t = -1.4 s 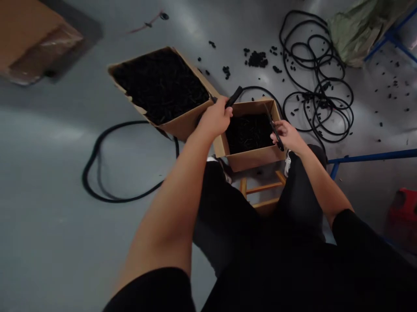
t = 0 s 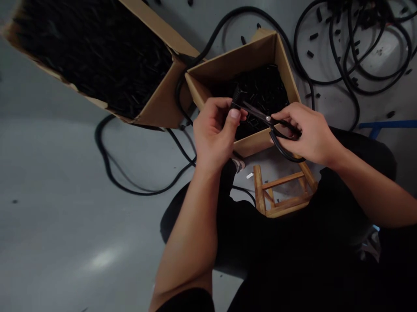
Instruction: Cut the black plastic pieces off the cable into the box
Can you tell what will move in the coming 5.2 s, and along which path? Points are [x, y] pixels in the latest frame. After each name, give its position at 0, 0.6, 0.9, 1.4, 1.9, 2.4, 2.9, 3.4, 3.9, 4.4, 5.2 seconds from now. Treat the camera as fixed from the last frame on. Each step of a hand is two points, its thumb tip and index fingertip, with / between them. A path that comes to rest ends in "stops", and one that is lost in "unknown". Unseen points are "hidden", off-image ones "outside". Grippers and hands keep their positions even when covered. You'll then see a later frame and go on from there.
black-handled scissors: [272, 124] [265, 128] [271, 125] [266, 118] [265, 114] [271, 109] [266, 116] [268, 116] [268, 118] [271, 111] [265, 114]
long black corrugated cable: [235, 104] [246, 118] [249, 113] [240, 113] [238, 105] [224, 89] [241, 100] [249, 101] [243, 107] [244, 104] [235, 99]
left hand: [239, 104]/[238, 108] [243, 126]/[241, 124] [245, 117]/[246, 123] [251, 106]/[241, 113] [245, 102]/[238, 107] [232, 91]/[225, 91] [247, 101]/[230, 99] [257, 104]/[242, 105] [245, 97]/[243, 110] [251, 104]/[247, 109] [249, 102]/[230, 99]
right hand: [271, 138]/[270, 122] [274, 137]/[265, 127] [269, 140]/[269, 124] [257, 130]/[267, 118] [255, 127]/[268, 115] [259, 123]/[271, 111] [254, 129]/[270, 116] [256, 131]/[274, 118] [255, 133]/[275, 119] [256, 121]/[276, 112] [252, 127]/[269, 116]

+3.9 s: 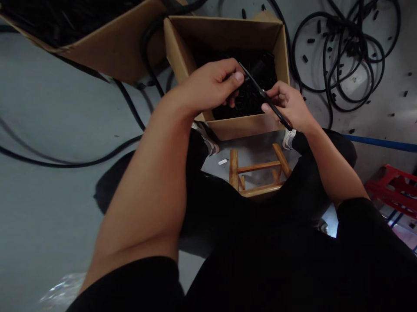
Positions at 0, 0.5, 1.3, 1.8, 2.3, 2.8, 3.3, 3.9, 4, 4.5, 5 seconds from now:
long black corrugated cable: [238, 80] [244, 76] [234, 68] [242, 74] [237, 75] [237, 83] [237, 90] [233, 82] [223, 70] [235, 82] [242, 70]
left hand: [245, 69]/[237, 84] [252, 76]/[244, 83] [247, 76]/[227, 66] [252, 80]/[240, 78] [252, 68]/[242, 83] [257, 72]/[242, 86] [260, 76]/[246, 94] [249, 65]/[240, 83] [240, 55]/[231, 70] [247, 72]/[238, 67] [257, 73]/[239, 71]
right hand: [251, 105]/[270, 100] [254, 93]/[272, 94] [249, 99]/[265, 96] [249, 103]/[267, 97] [251, 100]/[269, 94] [253, 96]/[272, 94] [255, 105]/[272, 98] [256, 101]/[270, 98] [257, 102]/[270, 97] [256, 115]/[264, 103] unknown

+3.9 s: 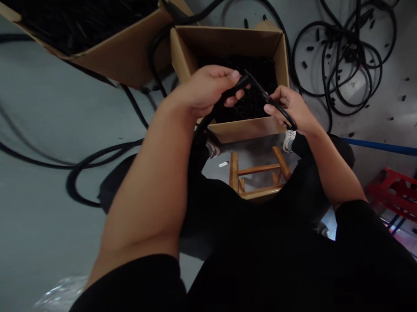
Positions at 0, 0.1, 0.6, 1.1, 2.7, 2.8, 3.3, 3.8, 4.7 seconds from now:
black-handled scissors: [270, 100] [271, 97] [262, 106] hidden hidden [272, 96] [270, 94] [271, 98] [269, 99]
long black corrugated cable: [235, 88] [225, 76] [237, 87] [244, 76] [256, 85] [254, 84] [240, 70] [245, 75] [245, 78]
left hand: [250, 72]/[241, 88] [241, 62]/[233, 76] [248, 78]/[239, 74] [257, 78]/[240, 77] [262, 91]/[256, 87] [260, 88]/[254, 84] [249, 68]/[241, 76] [251, 75]/[244, 81] [249, 81]/[248, 82]
right hand: [256, 105]/[270, 102] [257, 106]/[270, 102] [256, 118]/[264, 107] unknown

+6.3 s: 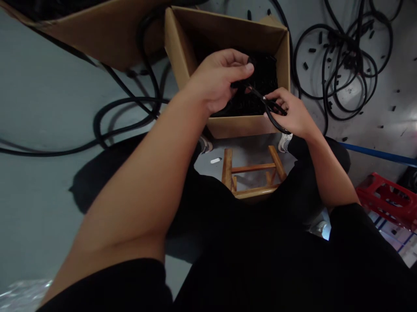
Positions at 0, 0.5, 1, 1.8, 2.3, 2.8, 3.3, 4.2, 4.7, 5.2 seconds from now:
black-handled scissors: [265, 101] [270, 95] [273, 97] [271, 99] [269, 100] [271, 103] [270, 104] [273, 101] [267, 102] [276, 99]
long black corrugated cable: [244, 78] [248, 74] [258, 82] [236, 68] [249, 75] [256, 91] [252, 92] [232, 73] [246, 78] [261, 85]
left hand: [258, 73]/[246, 70] [261, 78]/[253, 81] [264, 88]/[259, 92] [251, 64]/[238, 69] [256, 77]/[245, 73] [267, 97]/[257, 98] [264, 90]/[255, 102] [243, 61]/[237, 70] [258, 69]/[245, 70] [271, 89]/[260, 89]
right hand: [259, 116]/[265, 102] [259, 103]/[270, 99] [259, 103]/[274, 100] [262, 112]/[272, 102] [260, 111]/[271, 103] [257, 109]/[273, 104] [258, 115]/[273, 106] [260, 110]/[275, 104] [256, 112]/[269, 105] [258, 102]/[273, 98]

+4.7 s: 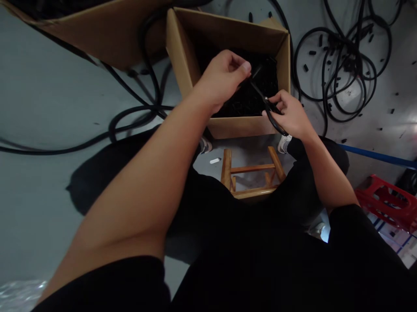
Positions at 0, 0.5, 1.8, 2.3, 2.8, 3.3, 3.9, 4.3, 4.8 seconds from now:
black-handled scissors: [267, 103] [276, 100] [268, 105] [263, 108] [264, 131] [263, 108] [249, 102] [259, 102] [249, 104]
long black corrugated cable: [247, 79] [261, 86] [247, 79] [249, 96] [250, 95] [251, 95] [234, 91] [219, 77] [235, 87]
left hand: [258, 70]/[246, 71] [271, 90]/[261, 90] [248, 72]/[244, 73] [255, 98]/[244, 96] unknown
right hand: [256, 113]/[269, 105] [258, 102]/[273, 99] [260, 114]/[267, 106] [262, 118]/[264, 102] [266, 139]/[263, 112] [261, 120]/[264, 107] [248, 109]/[251, 101] [257, 112]/[259, 100] [252, 115]/[251, 103]

